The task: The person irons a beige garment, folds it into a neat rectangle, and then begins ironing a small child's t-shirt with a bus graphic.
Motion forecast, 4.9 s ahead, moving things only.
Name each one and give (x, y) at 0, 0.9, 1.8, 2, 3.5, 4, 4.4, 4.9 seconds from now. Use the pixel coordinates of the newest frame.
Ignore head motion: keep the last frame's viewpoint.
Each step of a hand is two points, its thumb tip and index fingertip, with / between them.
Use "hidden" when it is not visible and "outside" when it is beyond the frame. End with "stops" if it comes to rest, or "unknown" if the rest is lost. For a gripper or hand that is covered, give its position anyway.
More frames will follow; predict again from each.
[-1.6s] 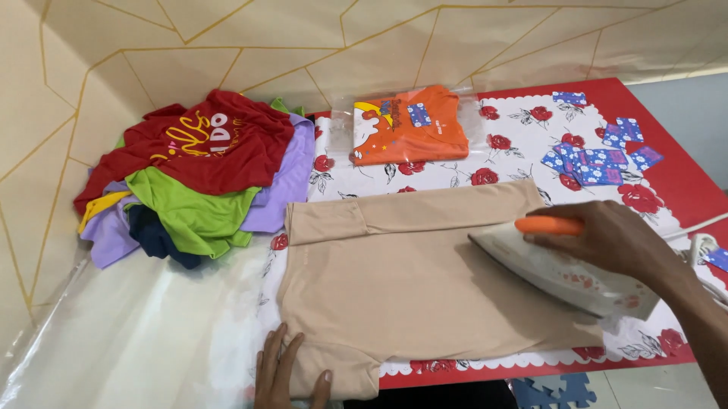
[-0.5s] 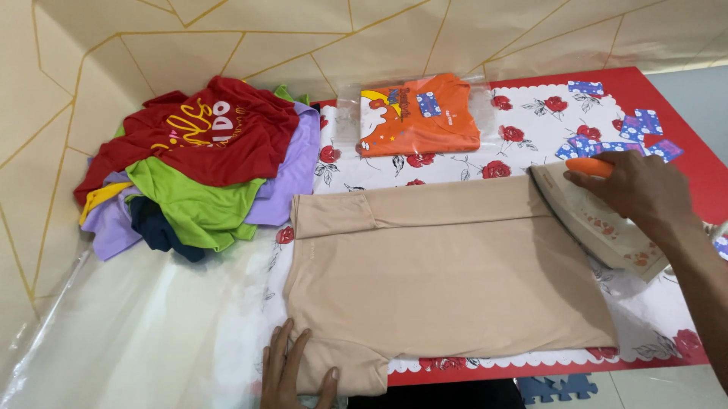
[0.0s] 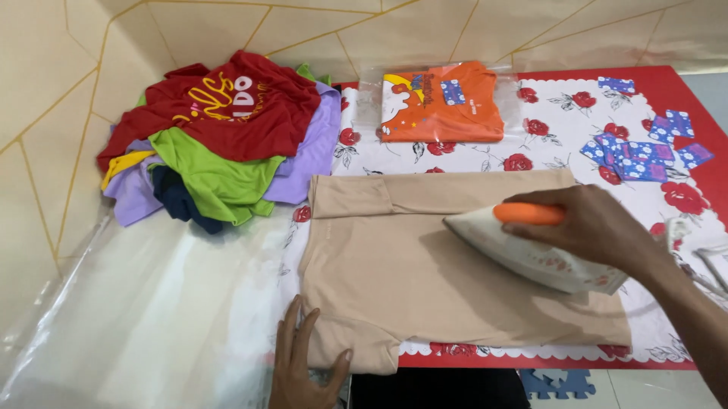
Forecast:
white iron with orange handle: (535, 245) (382, 278) (389, 281) (407, 273) (670, 66) (631, 75) (629, 76) (637, 76)
left hand: (347, 350)/(317, 312) (344, 353)/(312, 333) (346, 355)/(312, 327) (346, 355)/(312, 327) (346, 350)/(307, 307) (349, 348)/(313, 308) (350, 349)/(320, 314) (341, 374)/(342, 375)
right hand: (513, 229)/(513, 211) (352, 282)/(352, 260) (362, 289)/(362, 267) (374, 272)/(385, 249) outside/(697, 57) (683, 63)/(654, 56) (667, 68)/(650, 75) (589, 344)/(568, 312)

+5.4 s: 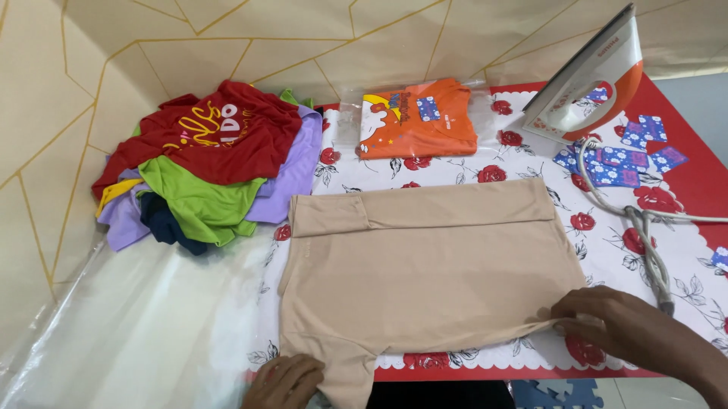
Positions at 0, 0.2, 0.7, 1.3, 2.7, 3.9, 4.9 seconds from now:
white iron with orange handle: (591, 86) (591, 86) (591, 86) (591, 86) (589, 82) (466, 250) (393, 260)
beige shirt: (428, 273) (425, 257) (432, 242) (431, 238) (425, 239) stops
left hand: (312, 381)/(320, 371) (296, 341)/(313, 326) (324, 229)/(322, 224) (328, 226)/(328, 210) (333, 288)/(320, 239) (331, 288)/(318, 243) (295, 291)/(302, 248)
right hand: (563, 326)/(549, 319) (558, 293)/(549, 286) (533, 232)/(523, 234) (534, 227)/(537, 222) (614, 79)/(606, 86) (441, 248)/(456, 228) (374, 264)/(381, 240)

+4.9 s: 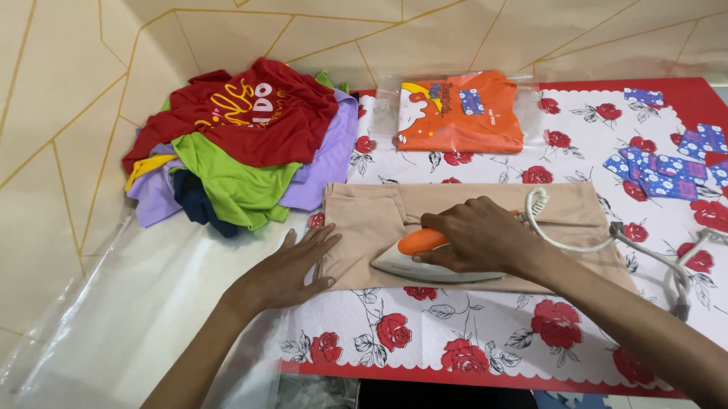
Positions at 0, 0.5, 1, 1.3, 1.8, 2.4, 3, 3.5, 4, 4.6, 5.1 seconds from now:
white iron with orange handle: (441, 257) (449, 258) (542, 256) (590, 265) (617, 273) (603, 265) (505, 269) (454, 270) (562, 251) (614, 259) (613, 257)
right hand: (420, 259)/(426, 234) (427, 257)/(437, 234) (514, 245)/(541, 233) (555, 248)/(587, 243) (600, 273)/(605, 251) (577, 268)/(593, 250) (480, 274)/(494, 248) (427, 272)/(440, 243) (526, 242)/(557, 230) (584, 259)/(607, 243) (582, 255)/(608, 236)

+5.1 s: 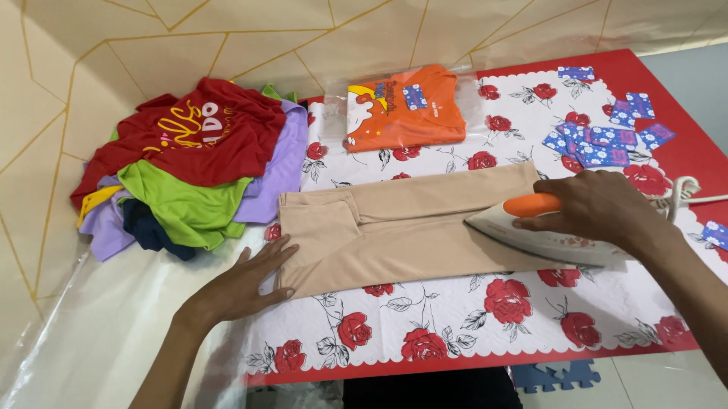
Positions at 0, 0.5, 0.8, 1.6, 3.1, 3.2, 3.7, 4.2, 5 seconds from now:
white iron with orange handle: (548, 229) (536, 241) (519, 239) (435, 243) (366, 268) stops
left hand: (291, 293)/(297, 246) (291, 293)/(296, 246) (290, 294)/(294, 245) (271, 296)/(276, 284) (291, 295)/(293, 259) (291, 293)/(290, 255) (291, 224)/(292, 211) (311, 205)/(310, 200) (285, 289)/(293, 238)
right hand: (524, 231)/(547, 210) (520, 247)/(543, 228) (499, 239)/(519, 223) (409, 249)/(436, 228) (346, 284)/(347, 250) stops

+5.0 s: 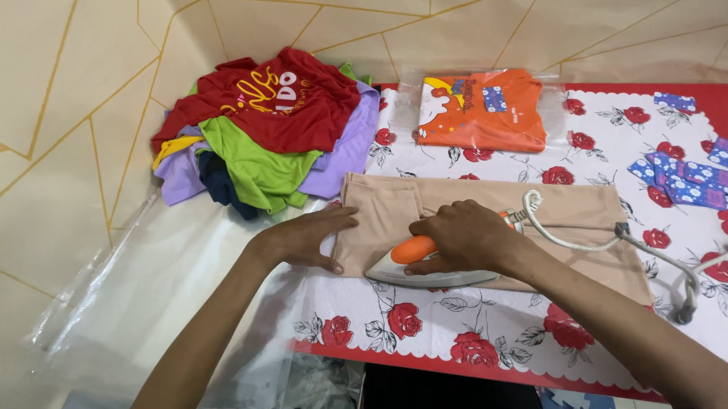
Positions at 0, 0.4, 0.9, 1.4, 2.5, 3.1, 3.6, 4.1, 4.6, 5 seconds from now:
white iron with orange handle: (432, 264) (433, 264) (411, 247) (399, 255) (583, 264) (646, 279) (643, 292) (621, 269) (510, 245) (545, 246)
left hand: (345, 270)/(357, 222) (337, 284)/(356, 218) (338, 285)/(357, 215) (337, 286)/(356, 214) (339, 283)/(357, 211) (338, 284)/(357, 212) (339, 285)/(358, 212) (340, 284)/(358, 213) (348, 286)/(360, 216) (349, 286)/(361, 216)
right hand: (414, 275)/(416, 243) (414, 275)/(418, 243) (386, 252)/(400, 226) (372, 262)/(388, 229) (547, 254)/(589, 249) (605, 267)/(646, 267) (618, 298)/(642, 285) (588, 267)/(619, 255) (480, 247)/(500, 222) (515, 251)/(533, 223)

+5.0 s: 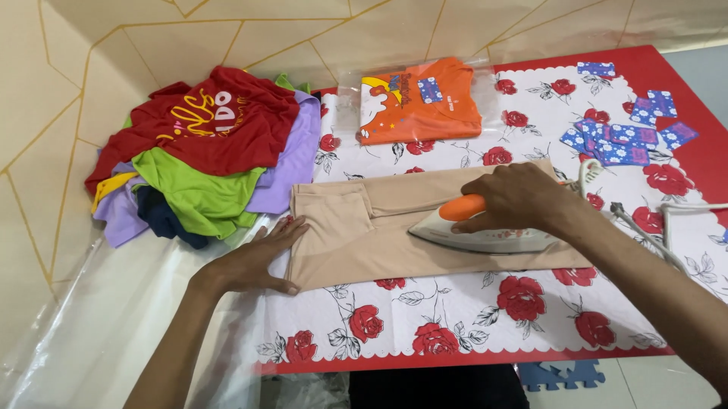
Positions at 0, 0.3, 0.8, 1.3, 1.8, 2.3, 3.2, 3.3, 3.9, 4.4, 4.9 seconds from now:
white iron with orange handle: (482, 225) (529, 244) (522, 237) (482, 233) (424, 247) (410, 231) (357, 211) (358, 207) (345, 213) (367, 195) (445, 175)
left hand: (303, 296)/(308, 224) (298, 295)/(307, 224) (298, 296)/(307, 223) (303, 296)/(308, 223) (303, 296)/(306, 223) (298, 290)/(304, 222) (299, 201)/(299, 189) stops
right hand: (454, 235)/(471, 205) (510, 253)/(539, 234) (499, 244)/(524, 227) (454, 238)/(471, 211) (397, 254)/(409, 225) (380, 234)/(400, 210) (330, 222)/(349, 193) (327, 215)/(349, 188) (315, 225)/(329, 195) (331, 200)/(351, 168) (406, 174)/(430, 147)

